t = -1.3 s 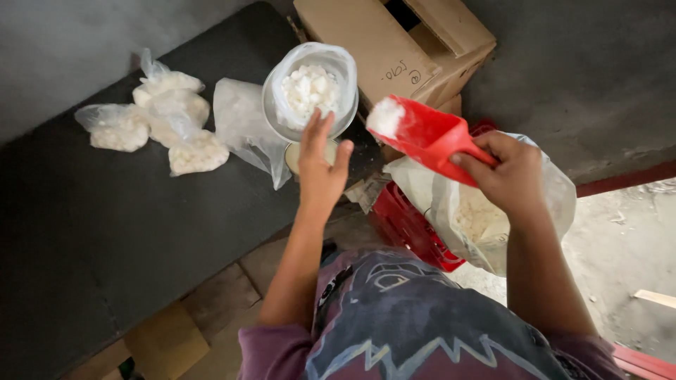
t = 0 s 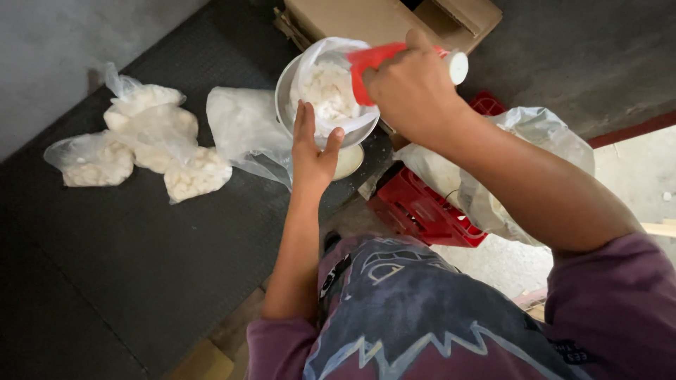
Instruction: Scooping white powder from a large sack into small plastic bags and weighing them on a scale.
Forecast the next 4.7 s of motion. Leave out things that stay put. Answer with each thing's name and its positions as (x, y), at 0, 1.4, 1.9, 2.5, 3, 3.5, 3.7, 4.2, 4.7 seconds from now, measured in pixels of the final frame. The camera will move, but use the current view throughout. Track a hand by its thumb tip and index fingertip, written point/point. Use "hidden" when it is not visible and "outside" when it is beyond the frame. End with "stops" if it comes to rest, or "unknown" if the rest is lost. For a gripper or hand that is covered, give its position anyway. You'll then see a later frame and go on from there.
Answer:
red plastic scoop: (376, 63) (595, 181) (541, 182) (544, 182) (544, 200) (529, 191) (537, 192) (569, 193) (543, 166)
left hand: (340, 130)/(308, 104) (543, 183)/(542, 154) (551, 192)/(548, 161) (546, 196)/(535, 164) (542, 196)/(534, 165) (538, 200)/(534, 167) (537, 199)/(533, 166) (526, 187)/(521, 157) (476, 173)/(470, 141)
right hand: (388, 91)/(390, 90) (611, 200)/(623, 199) (546, 193)/(551, 192) (550, 191)/(558, 191) (551, 205)/(556, 203) (531, 199)/(540, 200) (546, 201)/(555, 200) (592, 212)/(599, 205) (574, 191)/(582, 183)

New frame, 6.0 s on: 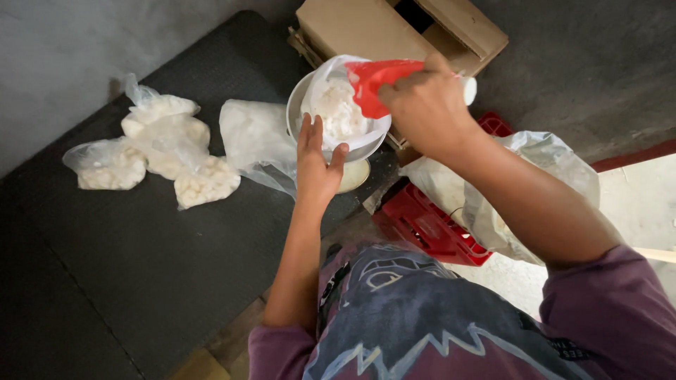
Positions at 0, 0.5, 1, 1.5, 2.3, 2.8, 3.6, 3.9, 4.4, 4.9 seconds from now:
red plastic scoop: (382, 80) (425, 103) (503, 149) (588, 190) (532, 179) (521, 194) (577, 204) (531, 185) (469, 168) (424, 123)
left hand: (345, 145)/(318, 117) (356, 145)/(331, 112) (451, 171)/(441, 136) (525, 193)/(513, 161) (538, 218)/(521, 185) (534, 220)/(517, 188) (528, 205)/(516, 173) (480, 190)/(468, 157) (418, 180)/(397, 147) (367, 157)/(344, 125)
right hand: (399, 104)/(398, 103) (450, 128)/(466, 120) (526, 175)/(532, 174) (607, 216)/(610, 216) (538, 197)/(540, 196) (530, 208)/(536, 205) (600, 230)/(611, 223) (562, 210)/(571, 202) (501, 190)/(506, 180) (452, 142)/(464, 131)

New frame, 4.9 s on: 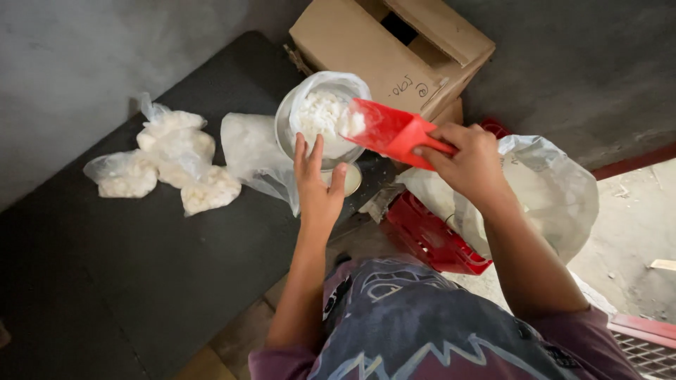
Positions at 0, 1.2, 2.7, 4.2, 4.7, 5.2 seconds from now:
red plastic scoop: (393, 132) (360, 92) (561, 183) (526, 189) (537, 188) (542, 174)
left hand: (343, 166)/(318, 136) (332, 149)/(307, 121) (501, 190)/(490, 152) (530, 211)/(518, 175) (533, 212)/(518, 175) (526, 215)/(514, 179)
right hand: (421, 150)/(433, 138) (370, 109)/(365, 102) (587, 211)/(593, 212) (532, 206)/(532, 204) (544, 203)/(542, 201) (544, 193)/(544, 193)

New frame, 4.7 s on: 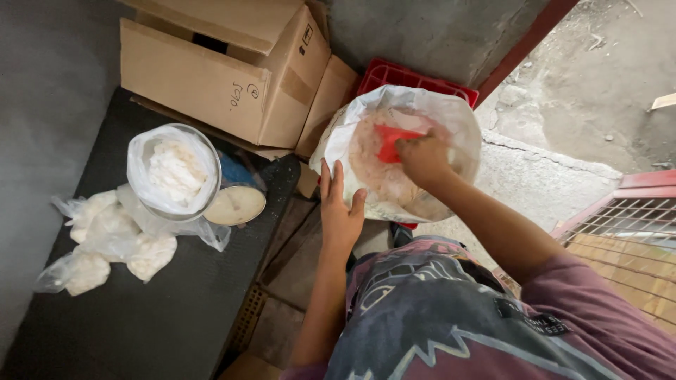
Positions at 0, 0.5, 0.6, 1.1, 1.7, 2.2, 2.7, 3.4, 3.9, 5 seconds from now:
red plastic scoop: (395, 142) (397, 124) (393, 127) (394, 163) (395, 177) (399, 170) (396, 171) (406, 174) (348, 184) (126, 188)
left hand: (365, 189)/(338, 160) (364, 192)/(337, 164) (364, 192)/(338, 164) (363, 191)/(336, 163) (362, 192)/(338, 166) (360, 191)/(336, 166) (360, 191)/(335, 165) (355, 195)/(330, 168) (283, 209)/(254, 189) (162, 221)/(140, 211)
right hand: (407, 153)/(406, 152) (408, 141)/(409, 141) (401, 144)/(402, 143) (411, 169)/(411, 166) (404, 182)/(411, 173) (409, 178)/(419, 173) (405, 178)/(415, 174) (425, 185)/(436, 175) (384, 197)/(387, 184) (150, 195)/(142, 188)

